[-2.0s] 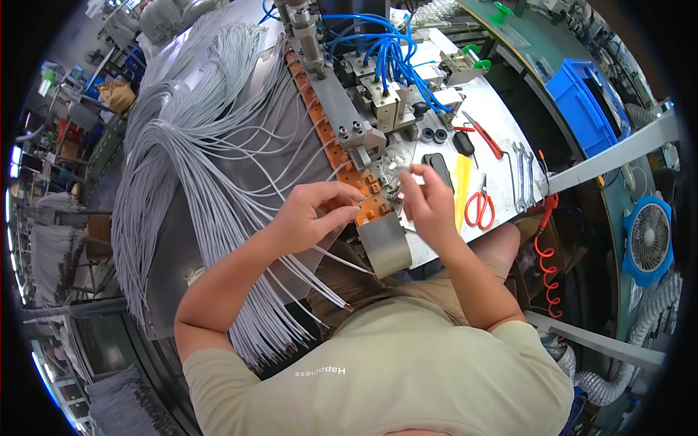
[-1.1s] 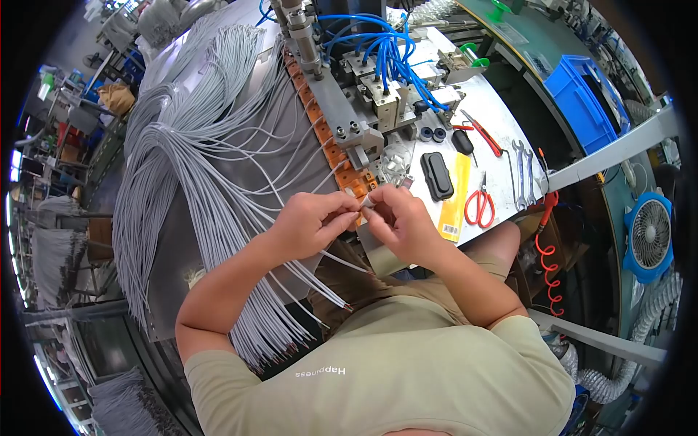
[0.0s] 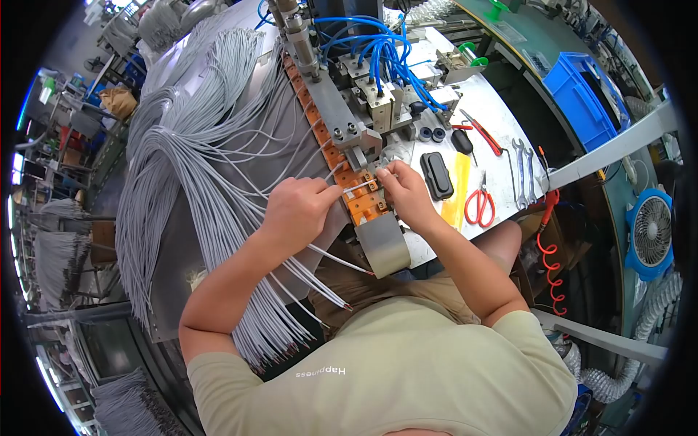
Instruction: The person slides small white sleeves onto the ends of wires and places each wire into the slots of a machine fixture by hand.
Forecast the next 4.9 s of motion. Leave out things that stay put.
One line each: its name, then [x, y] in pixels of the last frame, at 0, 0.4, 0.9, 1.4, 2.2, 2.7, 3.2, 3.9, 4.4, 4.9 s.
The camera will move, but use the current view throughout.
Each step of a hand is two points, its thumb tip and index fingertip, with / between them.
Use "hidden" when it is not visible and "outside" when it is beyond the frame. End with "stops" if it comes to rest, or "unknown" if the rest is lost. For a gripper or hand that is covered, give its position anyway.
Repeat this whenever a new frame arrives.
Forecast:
grey wire: [349, 190] [309, 186] stops
grey wire: [336, 258] [347, 268] [328, 210] [327, 213] [324, 202] [320, 185] stops
grey wire: hidden hidden [333, 258] [333, 258] [344, 276] [327, 215] [326, 212] [330, 214] [327, 200] [348, 190]
grey wire: hidden hidden hidden hidden hidden hidden hidden hidden [332, 295] [327, 214]
small white sleeve: hidden [402, 175] [368, 198] [364, 201] [377, 178] hidden hidden hidden hidden hidden
small white sleeve: hidden hidden hidden hidden hidden [395, 163] [366, 198] [361, 198] [378, 177] [377, 177]
left hand: [332, 204]/[335, 196] [350, 272]/[351, 265] [351, 212]/[358, 202] [347, 217]/[353, 206] [347, 280]/[356, 270] [352, 222]/[353, 211] [348, 212]/[354, 202] [347, 217]/[352, 212] [343, 292]/[350, 285] [349, 225]/[353, 215]
right hand: [377, 171]/[380, 179] [402, 181]/[400, 186] [370, 208]/[374, 199] [362, 217]/[368, 206] [377, 174]/[384, 181] [391, 166]/[392, 174] [368, 208]/[370, 199] [365, 207]/[370, 199] [378, 174]/[384, 179] [379, 170]/[381, 177]

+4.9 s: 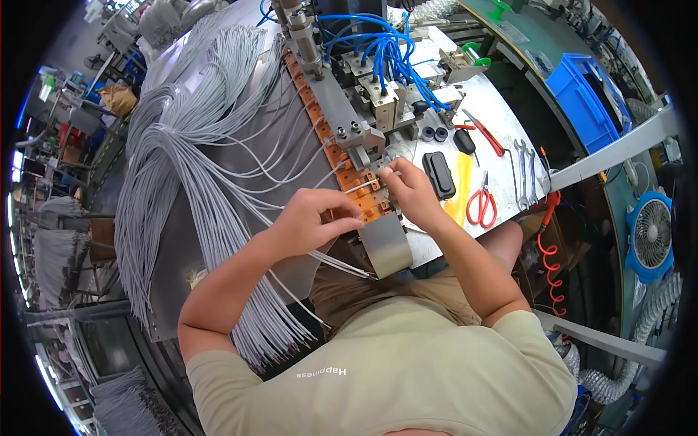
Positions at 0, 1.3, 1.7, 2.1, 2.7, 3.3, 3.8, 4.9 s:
grey wire: [351, 190] [319, 184] [319, 184] [319, 184] hidden hidden hidden hidden
grey wire: [330, 215] [334, 215] [334, 215] [329, 202] [321, 183] stops
grey wire: [336, 263] [336, 263] [336, 263] [349, 275] [328, 212] [330, 213] [334, 216] [353, 189]
grey wire: hidden hidden hidden hidden [337, 260] [337, 260] [337, 260] [338, 218]
small white sleeve: hidden [370, 202] [367, 201] [381, 177] hidden hidden hidden hidden
small white sleeve: hidden hidden hidden hidden [403, 167] [368, 193] [368, 199] [380, 177]
left hand: [352, 225]/[355, 215] [351, 219]/[356, 209] [352, 218]/[354, 213] [348, 281]/[355, 271] [351, 218]/[360, 202] [351, 210]/[357, 201] [350, 210]/[355, 204] [353, 226]/[362, 213]
right hand: [381, 170]/[383, 176] [367, 218]/[370, 209] [366, 214]/[373, 203] [382, 173]/[386, 178] [401, 171]/[402, 175] [369, 207]/[371, 196] [368, 210]/[373, 202] [379, 174]/[386, 181]

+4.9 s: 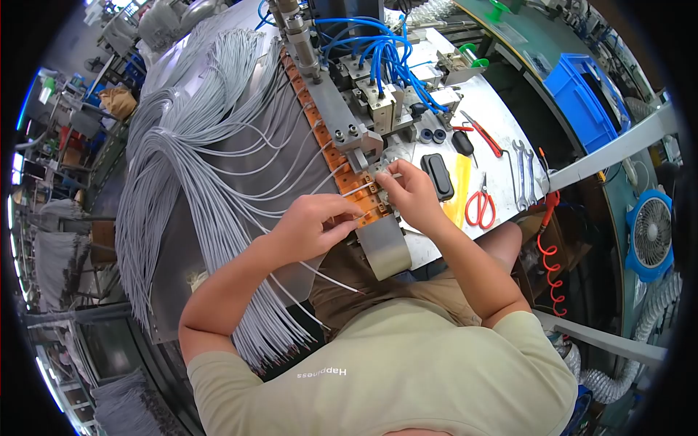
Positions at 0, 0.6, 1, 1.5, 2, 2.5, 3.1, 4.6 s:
grey wire: [351, 192] [353, 189] [320, 184] [320, 184] [320, 184] [320, 184] [320, 184] hidden
grey wire: [336, 220] [331, 222] [326, 215] [328, 214] [332, 216] [354, 190] [353, 190] [324, 179]
grey wire: [327, 279] [327, 279] [327, 279] [327, 279] [327, 279] [327, 279] [325, 218] [327, 213]
small white sleeve: hidden hidden [400, 183] [365, 196] [365, 202] [376, 179] [377, 179] hidden
left hand: [351, 228]/[360, 215] [339, 216]/[343, 207] [343, 213]/[352, 199] [345, 212]/[350, 201] [348, 218]/[353, 210] [346, 215]/[352, 201] [348, 221]/[355, 206] [345, 211]/[351, 209]
right hand: [377, 176]/[384, 183] [376, 174]/[382, 180] [400, 188]/[403, 192] [368, 210]/[370, 203] [362, 218]/[367, 211] [375, 180]/[385, 178] [377, 173]/[379, 179] [363, 210]/[368, 201]

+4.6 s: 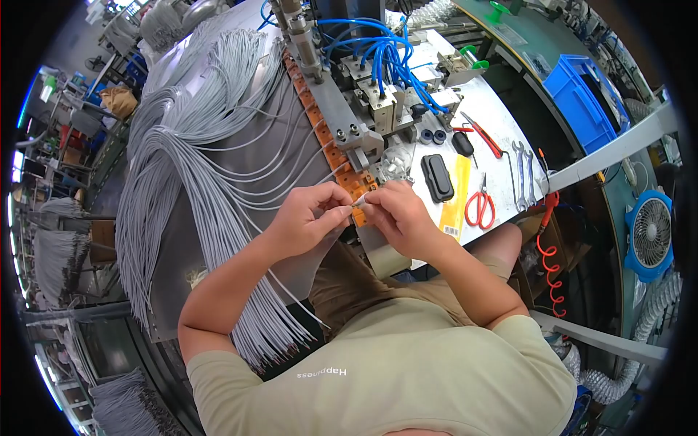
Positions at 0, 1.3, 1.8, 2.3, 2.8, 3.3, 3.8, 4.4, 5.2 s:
grey wire: [329, 209] [326, 179] [326, 179] [326, 179] [326, 179] [326, 179] [326, 179] [326, 179] hidden
grey wire: [300, 303] [326, 210] [326, 211] [330, 214] [349, 192] [341, 197] [306, 196] [306, 196] hidden
bunch of grey wires: [229, 229] [229, 229] [229, 229] [229, 229] [229, 229] [229, 229] [241, 252] [288, 257] [252, 211]
small white sleeve: hidden [395, 184] [362, 196] [361, 202] [377, 180] [377, 180] hidden hidden hidden
small white sleeve: hidden hidden hidden hidden hidden hidden [438, 181] [431, 189] [398, 195]
left hand: [347, 210]/[352, 208] [349, 212]/[353, 204] [347, 207]/[350, 202] [346, 215]/[351, 211] [336, 204]/[340, 193] [322, 201]/[327, 186] [237, 253]/[229, 235] [260, 251]/[273, 222] [352, 211]/[361, 200]
right hand: [364, 209]/[369, 200] [392, 191]/[394, 194] [365, 207]/[367, 201] [360, 212]/[365, 202] [377, 175]/[384, 183] [383, 172]/[384, 180] [434, 183]/[434, 187] [428, 193]/[429, 196] [393, 204]/[399, 201]

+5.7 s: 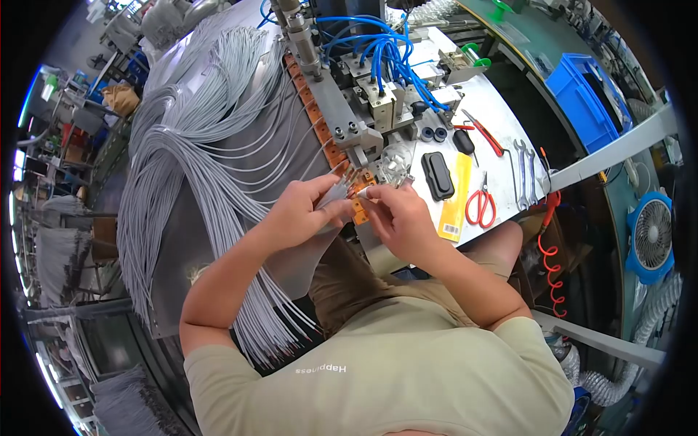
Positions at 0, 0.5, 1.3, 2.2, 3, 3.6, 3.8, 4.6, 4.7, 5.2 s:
bunch of grey wires: [255, 210] [254, 211] [249, 204] [250, 211] [251, 213] [254, 213] [244, 220] [249, 219] [249, 220] [253, 214]
grey wire: [340, 197] [336, 199] [355, 187] [323, 180] [323, 180] [323, 180] [323, 180] [323, 180] [323, 180] hidden
grey wire: hidden hidden hidden hidden [337, 202] [341, 203] [352, 187] [356, 188] [357, 189] [326, 175]
small white sleeve: [363, 192] [360, 192] [378, 178] hidden hidden hidden hidden hidden hidden hidden
small white sleeve: hidden hidden hidden [400, 169] [356, 196] [361, 194] [385, 175] [377, 177] [377, 178] hidden
left hand: [351, 206]/[349, 201] [349, 207]/[347, 199] [334, 192]/[328, 184] [344, 199]/[343, 198] [345, 210]/[343, 196] [342, 211]/[346, 200] [341, 222]/[338, 205] [345, 217]/[348, 198] [346, 213]/[347, 195] [349, 203]/[346, 201]
right hand: [367, 204]/[369, 197] [358, 207]/[362, 200] [373, 183]/[382, 180] [396, 175]/[396, 182] [358, 208]/[359, 202] [362, 205]/[369, 201] [382, 178]/[389, 180] [378, 171]/[382, 178] [380, 171]/[383, 179] [367, 200]/[372, 193]

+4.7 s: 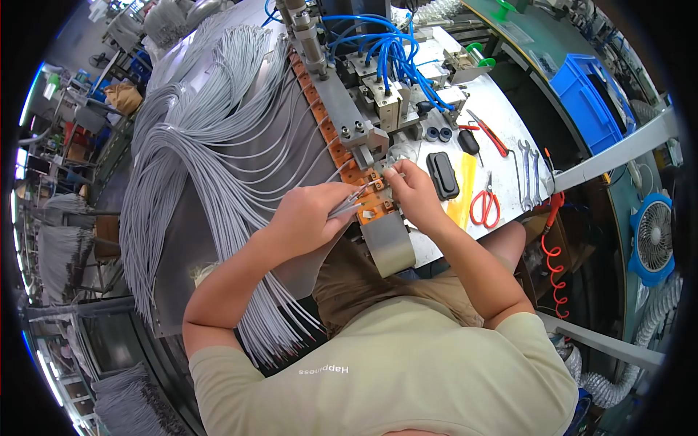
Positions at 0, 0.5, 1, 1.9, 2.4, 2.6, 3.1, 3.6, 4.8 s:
grey wire: [362, 189] [332, 175] [332, 175] [332, 175] [332, 175] hidden hidden hidden hidden
grey wire: hidden [349, 199] [343, 201] [359, 187] [365, 185] [335, 174] [335, 174] [335, 174] hidden
grey wire: hidden hidden hidden hidden hidden hidden [344, 201] [345, 204] [317, 169]
small white sleeve: hidden [370, 193] [364, 191] [383, 176] [382, 177] hidden hidden hidden hidden
small white sleeve: hidden hidden hidden hidden hidden [402, 160] [363, 194] [364, 197] hidden
left hand: [352, 212]/[353, 195] [355, 203]/[352, 200] [347, 205]/[344, 201] [340, 222]/[350, 204] [347, 219]/[356, 198] [346, 207]/[348, 190] [349, 205]/[349, 197] stops
right hand: [386, 171]/[389, 178] [373, 200]/[378, 193] [365, 201]/[365, 197] [385, 173]/[391, 178] [383, 171]/[386, 178] [399, 165]/[402, 171] [365, 204]/[367, 197] [364, 203]/[368, 197] [396, 171]/[397, 178]

